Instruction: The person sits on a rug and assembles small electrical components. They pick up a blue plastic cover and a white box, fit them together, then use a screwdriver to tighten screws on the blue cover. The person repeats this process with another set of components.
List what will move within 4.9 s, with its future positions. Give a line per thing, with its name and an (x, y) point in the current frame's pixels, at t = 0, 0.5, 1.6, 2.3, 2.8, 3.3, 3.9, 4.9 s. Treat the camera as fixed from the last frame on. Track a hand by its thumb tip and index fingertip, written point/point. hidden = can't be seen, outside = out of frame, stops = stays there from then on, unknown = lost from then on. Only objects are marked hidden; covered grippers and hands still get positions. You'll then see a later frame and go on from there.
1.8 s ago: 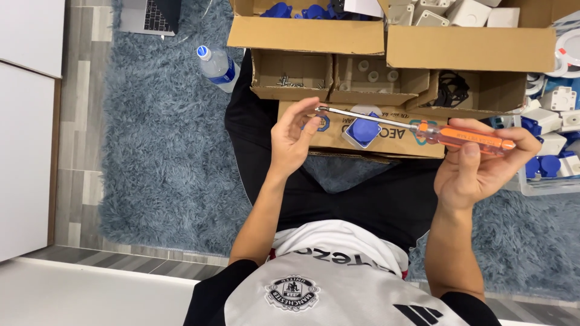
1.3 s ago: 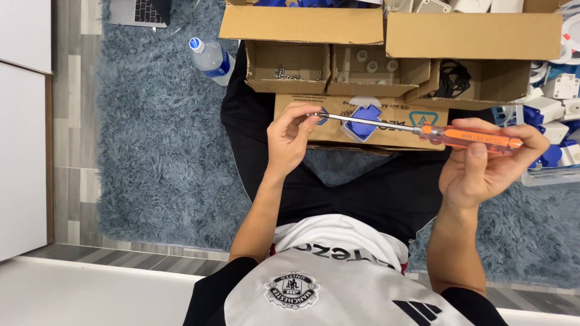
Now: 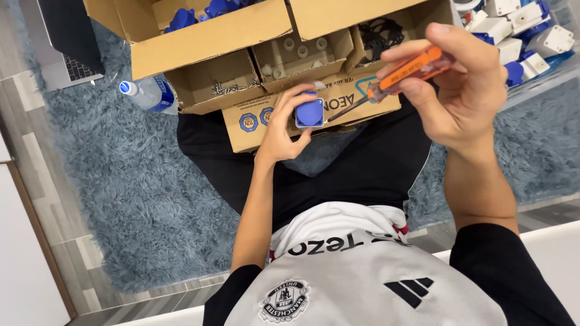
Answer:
orange-handled screwdriver: (394, 81) (376, 79) (355, 84) (344, 85) (349, 91) (350, 85) (347, 88) (345, 93)
left hand: (311, 127)/(316, 97) (323, 130)/(312, 97) stops
right hand: (409, 82)/(434, 34) (379, 80)/(397, 33) (323, 107)/(342, 45) (332, 102)/(330, 53) (360, 98)/(336, 46) (333, 96)/(337, 51) (358, 97)/(331, 52) (360, 96)/(328, 51)

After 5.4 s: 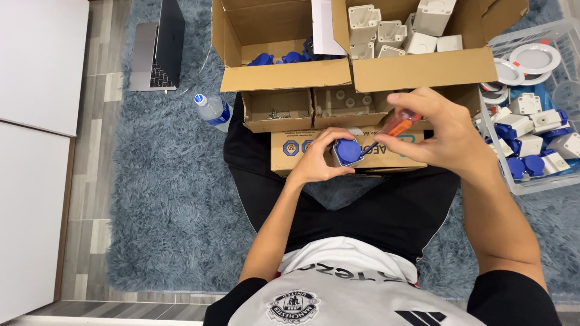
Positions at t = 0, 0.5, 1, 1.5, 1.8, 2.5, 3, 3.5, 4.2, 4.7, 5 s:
orange-handled screwdriver: (393, 129) (394, 128) (393, 127) (398, 133) (393, 132) (396, 130) (392, 136) (392, 135) (412, 128) (336, 101) (314, 102)
right hand: (379, 137)/(391, 101) (400, 136)/(389, 100) (380, 141)/(391, 103) (366, 132)/(398, 104) (397, 140)/(387, 106) (370, 135)/(391, 105) (386, 139)/(387, 111) (377, 147)/(393, 110) (413, 125)/(440, 96) (349, 102)/(362, 89) (318, 106)/(324, 92)

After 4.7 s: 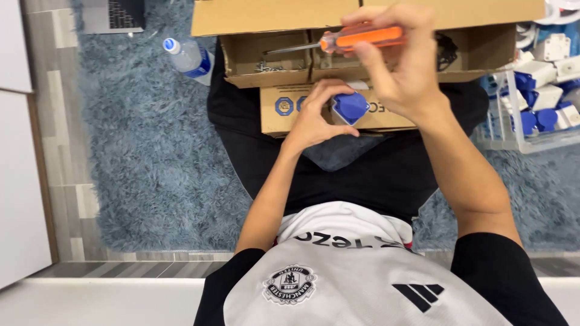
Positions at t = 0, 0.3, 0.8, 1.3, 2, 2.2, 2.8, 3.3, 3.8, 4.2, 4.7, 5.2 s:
orange-handled screwdriver: (343, 42) (312, 44) (338, 45) (403, 73) (419, 100) (424, 101) (430, 107) (432, 107) (489, 102) (481, 89) (458, 81) (438, 82)
small metal screw: hidden hidden (262, 47) (284, 61) (298, 94) (301, 96) (304, 102) (310, 108) (357, 126) (383, 122) (383, 114) hidden
left hand: (361, 133)/(352, 94) (357, 126)/(349, 92) (358, 124)/(352, 92) (315, 101)/(312, 83) (297, 98)/(301, 89) (300, 100)/(304, 93) (304, 104)/(309, 98) (307, 109)/(311, 104) (359, 135)/(364, 101) (362, 128)/(366, 99) (365, 141)/(364, 96) (364, 138)/(366, 99)
right hand: (360, 43)/(379, 24) (317, 49)/(325, 30) (355, 46)/(368, 28) (440, 75)/(464, 70) (461, 103)/(482, 91) (471, 102)/(492, 93) (475, 111)/(498, 98) (475, 108)/(498, 94) (530, 98)/(575, 60) (489, 82)/(568, 35) (457, 77)/(515, 33) (436, 90)/(475, 35)

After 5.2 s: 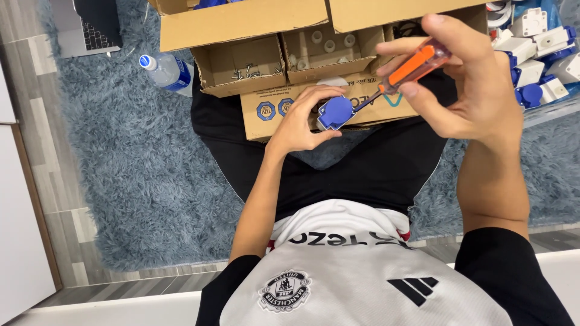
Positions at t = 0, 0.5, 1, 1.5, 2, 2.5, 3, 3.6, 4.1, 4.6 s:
orange-handled screwdriver: (403, 73) (403, 59) (404, 60) (404, 60) (408, 66) (395, 62) (408, 63) (402, 63) (409, 71) (400, 72)
right hand: (405, 81)/(430, 24) (375, 72)/(425, 10) (400, 75)/(413, 14) (379, 73)/(414, 14) (363, 88)/(428, 19) (383, 80)/(412, 9) (363, 92)/(417, 20) (381, 83)/(411, 22) (360, 96)/(417, 30) (401, 91)/(404, 28)

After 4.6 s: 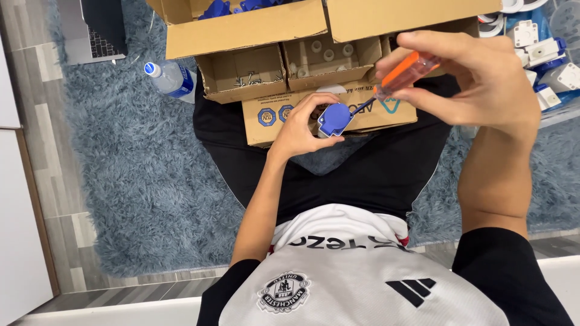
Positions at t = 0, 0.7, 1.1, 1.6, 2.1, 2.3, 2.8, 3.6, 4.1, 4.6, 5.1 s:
orange-handled screwdriver: (397, 79) (404, 77) (401, 84) (402, 79) (400, 79) (401, 85) (400, 78) (423, 55) (300, 57) (301, 59) (368, 86)
left hand: (346, 140)/(338, 104) (346, 140)/(338, 104) (346, 140)/(338, 104) (347, 140)/(338, 105) (347, 140)/(339, 104) (346, 141)/(339, 104) (345, 140)/(337, 105) (347, 139)/(336, 103) (345, 138)/(335, 101) (344, 135)/(333, 98) (306, 116)/(296, 94)
right hand: (398, 97)/(400, 38) (362, 102)/(404, 40) (409, 92)/(402, 41) (365, 92)/(400, 48) (400, 85)/(395, 36) (404, 97)/(402, 39) (370, 89)/(401, 46) (458, 50)/(495, 28) (311, 61)/(322, 44) (316, 61)/(325, 45) (403, 94)/(422, 81)

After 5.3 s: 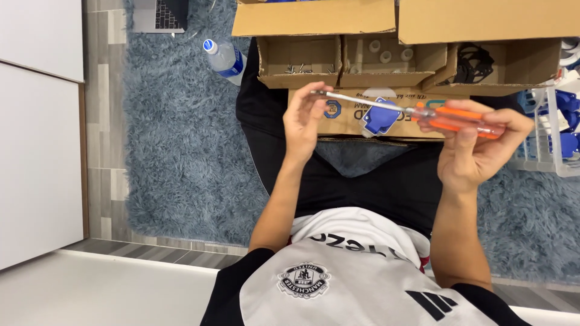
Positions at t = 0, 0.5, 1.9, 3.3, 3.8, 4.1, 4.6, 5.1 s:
orange-handled screwdriver: (426, 114) (429, 134) (506, 131) (451, 98) stops
small metal screw: (317, 92) (320, 117) (375, 146) (395, 124) hidden hidden hidden hidden
left hand: (324, 101)/(323, 85) (315, 118)/(322, 110) (366, 134)/(374, 116) (379, 134)/(385, 109) stops
right hand: (468, 126)/(489, 121) (474, 143)/(488, 135) (549, 133)/outside (450, 104)/(491, 70) (420, 103)/(477, 59) (403, 114)/(474, 61) (445, 112)/(469, 55) (404, 111)/(463, 61)

